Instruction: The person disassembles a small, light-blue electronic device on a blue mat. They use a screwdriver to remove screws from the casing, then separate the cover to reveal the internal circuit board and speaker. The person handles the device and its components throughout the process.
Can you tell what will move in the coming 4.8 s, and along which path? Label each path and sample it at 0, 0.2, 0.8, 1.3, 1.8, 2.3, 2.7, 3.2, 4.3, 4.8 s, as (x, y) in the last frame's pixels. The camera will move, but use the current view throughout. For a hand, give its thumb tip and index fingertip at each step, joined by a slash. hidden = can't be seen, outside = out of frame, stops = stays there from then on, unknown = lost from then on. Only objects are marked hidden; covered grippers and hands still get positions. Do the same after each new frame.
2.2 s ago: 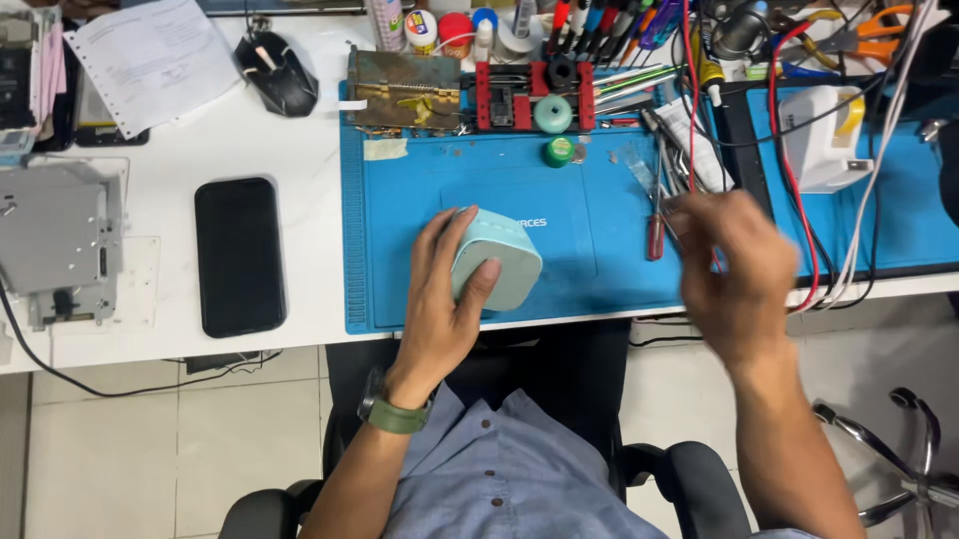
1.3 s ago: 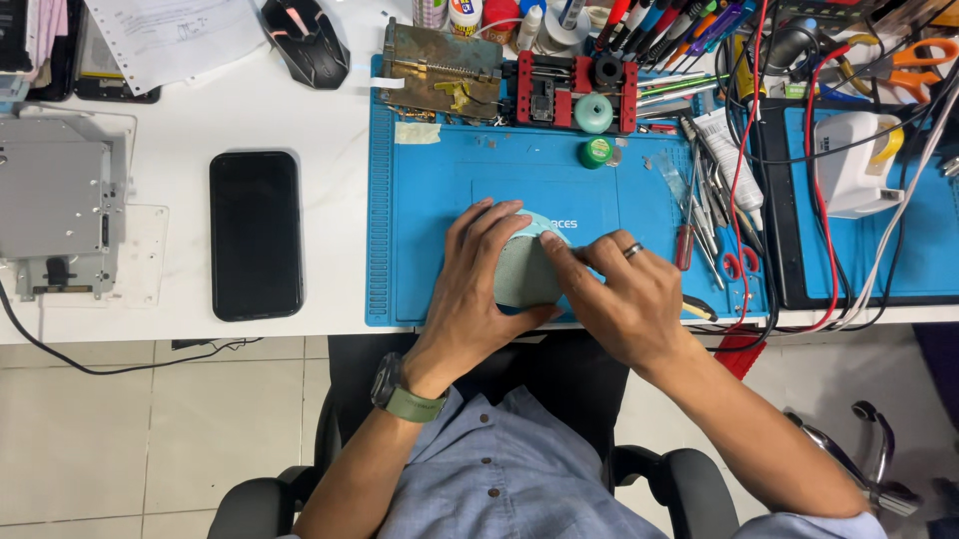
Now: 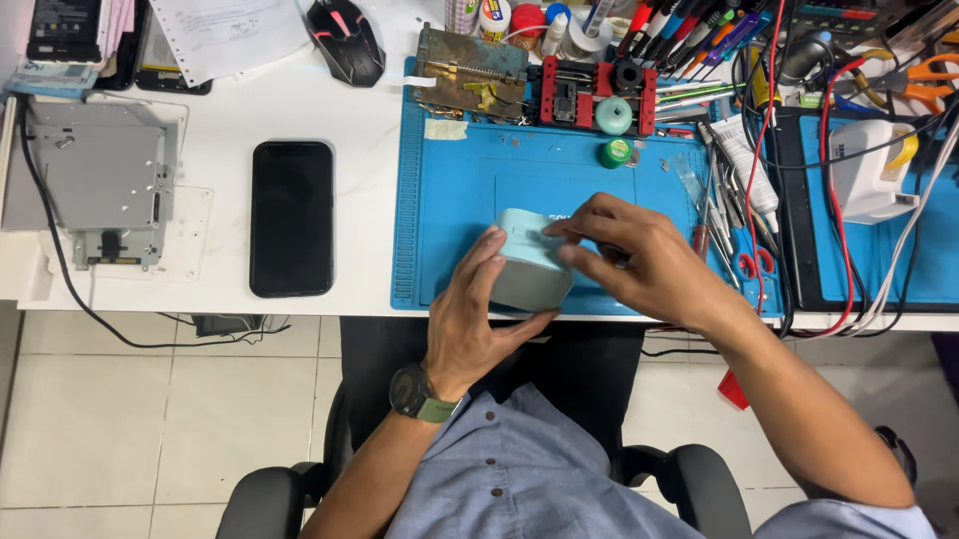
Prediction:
light-blue speaker body: (532, 258) (537, 252) (538, 242) (535, 247) (532, 250) (540, 246) (542, 241) (540, 242) (540, 262) (537, 266)
pale green speaker grille cover: (529, 284) (535, 276) (541, 257) (534, 262) (532, 252) (540, 241) (542, 237) (542, 238) (540, 265) (539, 276)
yellow and black utility knife: (614, 262) (719, 307) (681, 294) (678, 288) (685, 284) (695, 283) (723, 292) (714, 289) (745, 272) (738, 250)
left hand: (558, 314)/(508, 261) (568, 309)/(513, 253) (537, 311)/(542, 217) (513, 308)/(536, 232) (526, 304)/(540, 222) (541, 293)/(553, 215) (541, 292)/(547, 210) (542, 294)/(546, 213) (535, 316)/(540, 236) (541, 319)/(539, 249)
right hand: (564, 259)/(549, 237) (577, 313)/(595, 230) (549, 346)/(560, 213) (558, 309)/(553, 217) (551, 309)/(553, 222) (553, 303)/(560, 216) (623, 257)/(618, 240) (598, 285)/(586, 293) (602, 238)/(590, 239) (593, 246)/(584, 250)

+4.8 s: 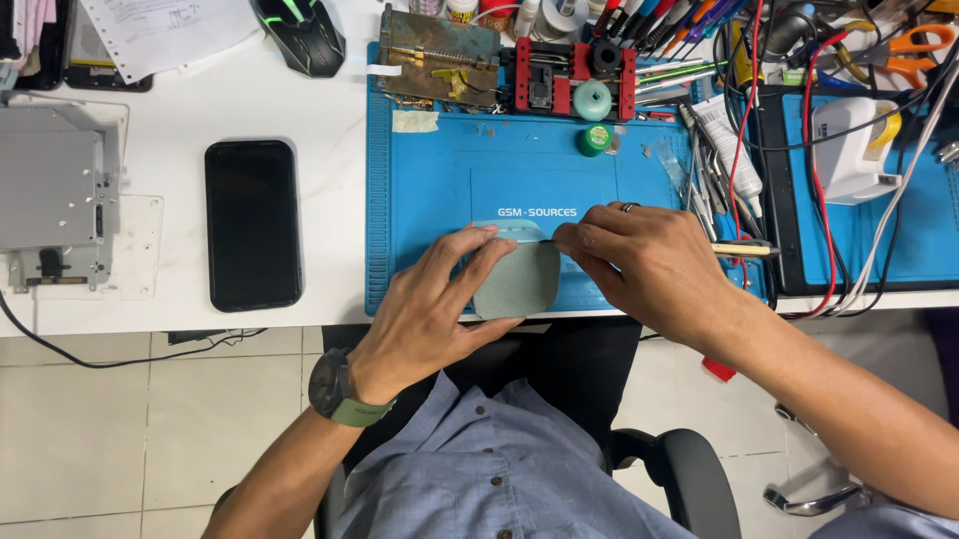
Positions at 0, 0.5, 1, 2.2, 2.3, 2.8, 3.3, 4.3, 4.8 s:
light-blue speaker body: (514, 269) (514, 268) (511, 265) (501, 261) (501, 261) (496, 254) (500, 251) (499, 248) (510, 269)
pale green speaker grille cover: (517, 280) (517, 282) (514, 273) (505, 260) (502, 259) (496, 248) (504, 255) (404, 180) (402, 184)
yellow and black utility knife: (722, 249) (716, 249) (547, 224) (654, 339) (654, 325) (649, 344) (640, 332) (737, 152) (718, 202)
red-handled screwdriver: (691, 189) (691, 189) (691, 189) (691, 189) (691, 189) (691, 189) (691, 189) (691, 189) (695, 220)
left hand: (520, 324)/(515, 252) (520, 324)/(515, 253) (514, 318)/(505, 242) (525, 293)/(491, 228) (525, 295)/(487, 226) (525, 297)/(488, 221) (520, 294)/(502, 214) (442, 232)/(435, 176) (515, 319)/(478, 235)
right hand: (572, 246)/(563, 250) (568, 250)/(564, 256) (569, 249)/(567, 256) (558, 251)/(580, 275) (553, 258)/(573, 290) (553, 257)/(569, 288) (556, 268)/(571, 299) (718, 176)/(735, 150) (689, 241)/(719, 242)

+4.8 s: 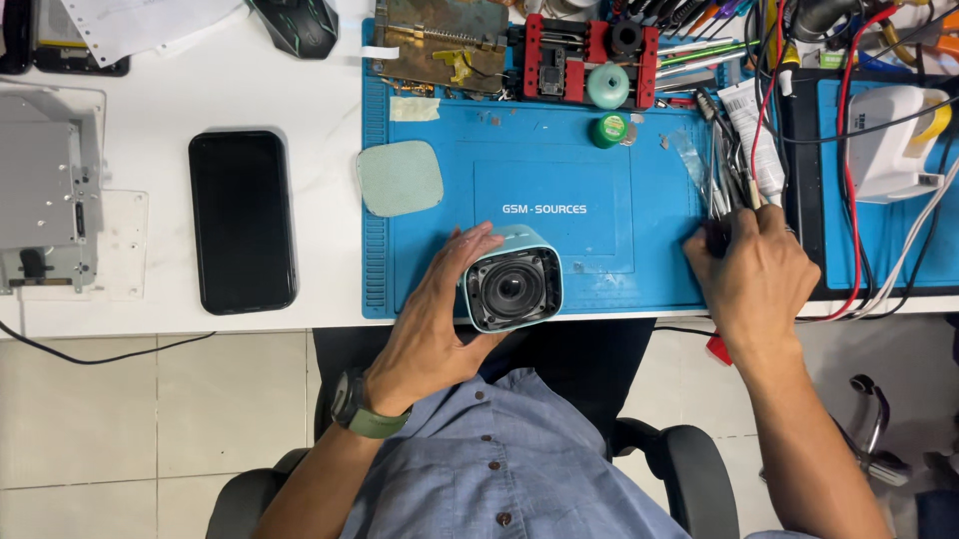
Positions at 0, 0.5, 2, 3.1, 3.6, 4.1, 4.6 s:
light-blue speaker body: (512, 280) (505, 269) (500, 262) (510, 270) stops
red-handled screwdriver: (715, 225) (815, 198) (556, 221) (568, 222) (570, 228) (599, 200) (570, 211)
left hand: (517, 329)/(478, 244) (517, 322)/(485, 232) (509, 314)/(485, 219) (569, 222)/(584, 219) (563, 230)/(575, 221) (556, 214)/(583, 205) (565, 227)/(570, 230)
right hand: (705, 240)/(738, 242) (840, 219)/(858, 205) (576, 189)/(562, 142) (574, 192)/(538, 110) (552, 189)/(576, 151) (573, 193)/(588, 146) (565, 199)/(635, 190)

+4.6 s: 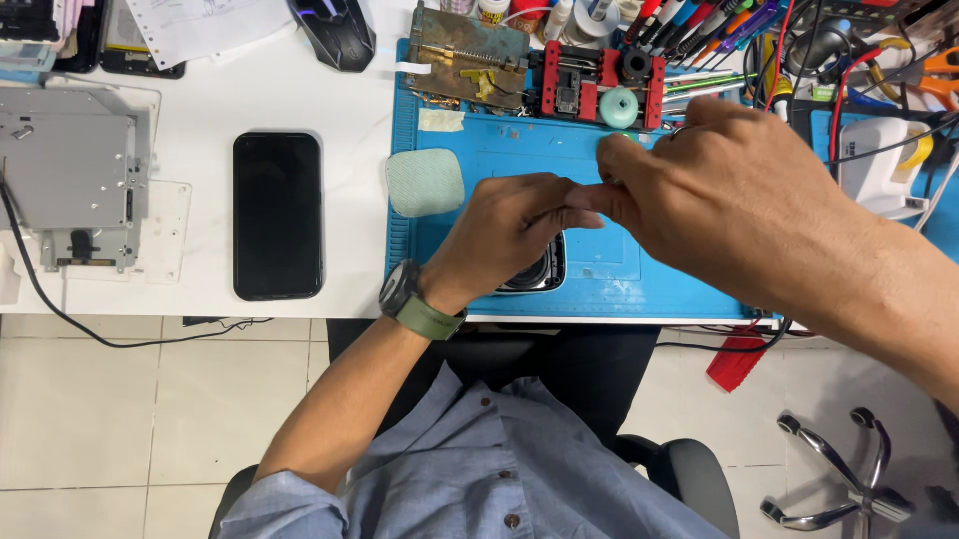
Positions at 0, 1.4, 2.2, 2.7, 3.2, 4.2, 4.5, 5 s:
light-blue speaker body: (536, 262) (545, 266) (550, 271) (560, 279) (558, 280) (538, 257) (560, 286) (563, 291)
red-handled screwdriver: (607, 183) (598, 191) (600, 208) (618, 215) (619, 227) (620, 248) stops
left hand: (588, 220)/(591, 225) (584, 220)/(597, 213) (596, 228)/(611, 202) (614, 256)/(623, 225) (593, 264)/(589, 262) (591, 267)/(603, 262) (594, 265)/(576, 270) (598, 268)/(578, 277)
right hand: (590, 194)/(652, 188) (584, 197)/(589, 161) (634, 204)/(636, 228) (614, 240)/(618, 220) (588, 260)/(594, 222) (597, 270)/(599, 202) (579, 269)/(602, 208) (589, 279)/(606, 222)

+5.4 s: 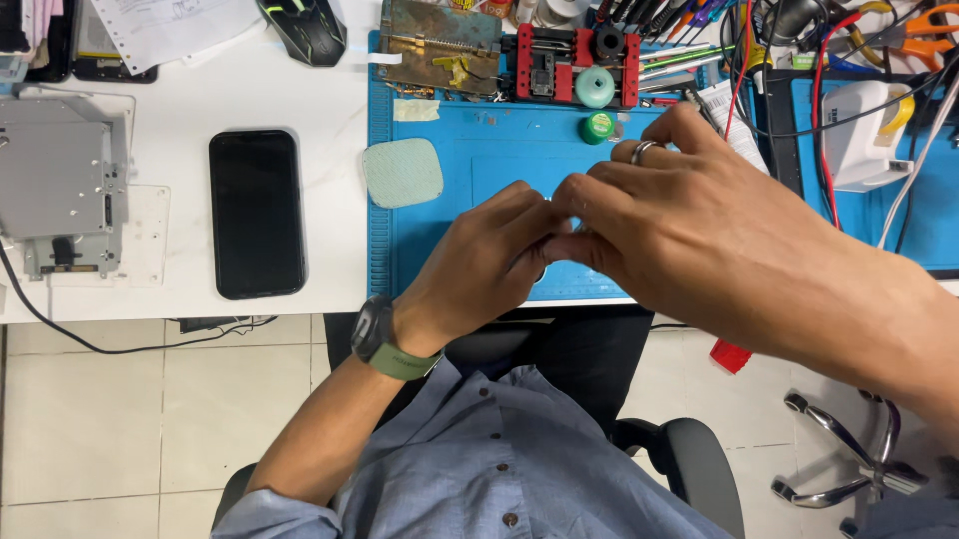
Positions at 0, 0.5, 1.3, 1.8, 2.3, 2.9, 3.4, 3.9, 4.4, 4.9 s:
light-blue speaker body: (536, 271) (490, 228) (502, 243) (498, 240) (497, 243) (493, 237) (493, 237) (495, 239) (526, 273) (496, 271)
red-handled screwdriver: (572, 233) (561, 244) hidden hidden (549, 273) (556, 273) (562, 273) (553, 270) hidden hidden
left hand: (561, 244)/(570, 242) (559, 270)/(553, 272) (553, 295)/(579, 274) (551, 278)/(567, 270) (553, 288)/(569, 258) (541, 280)/(566, 270) (544, 278)/(576, 268) (561, 282)/(575, 266) (557, 264)/(565, 266) (491, 204)/(492, 208)
right hand: (559, 254)/(583, 226) (551, 272)/(591, 259) (554, 286)/(567, 267) (580, 283)/(551, 234) (590, 272)/(585, 264) (540, 293)/(575, 247) (573, 269)/(573, 249) (557, 272)/(585, 255) (592, 255)/(580, 261) (517, 183)/(506, 183)

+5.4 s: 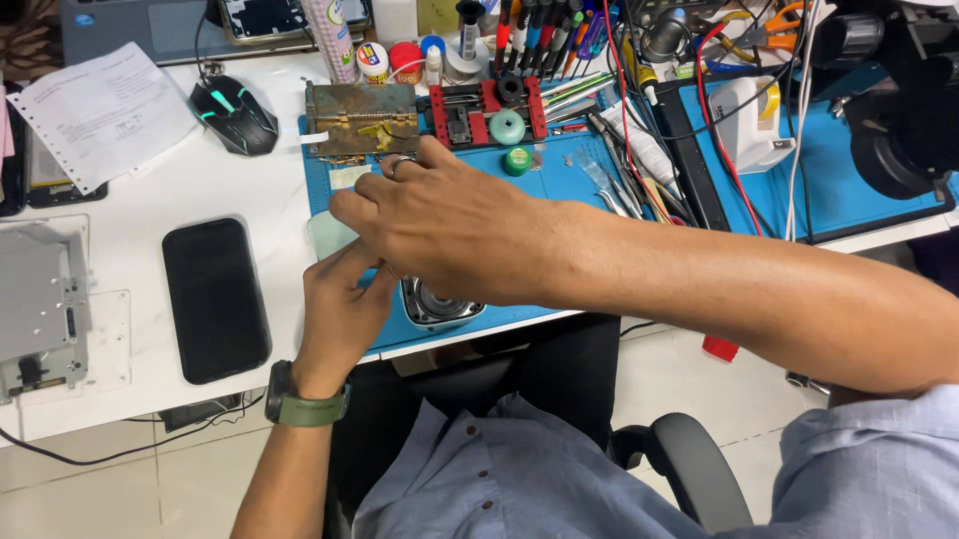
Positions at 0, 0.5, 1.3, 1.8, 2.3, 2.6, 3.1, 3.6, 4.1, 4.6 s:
left hand: (398, 261)/(399, 270) (406, 256)/(399, 264) (397, 259)/(399, 229) (404, 262)/(407, 258) (402, 320)/(403, 335) (399, 313)/(403, 324) (401, 317)/(403, 330) (394, 328)/(411, 338) (377, 330)/(373, 364) (390, 323)/(388, 350)
right hand: (406, 245)/(369, 227) (409, 233)/(396, 222) (357, 260)/(396, 227) (401, 235)/(406, 244) (392, 306)/(409, 313) (382, 314)/(405, 304) (393, 296)/(411, 309) (402, 310)/(383, 312) (426, 354)/(390, 308) (390, 307)/(388, 314)

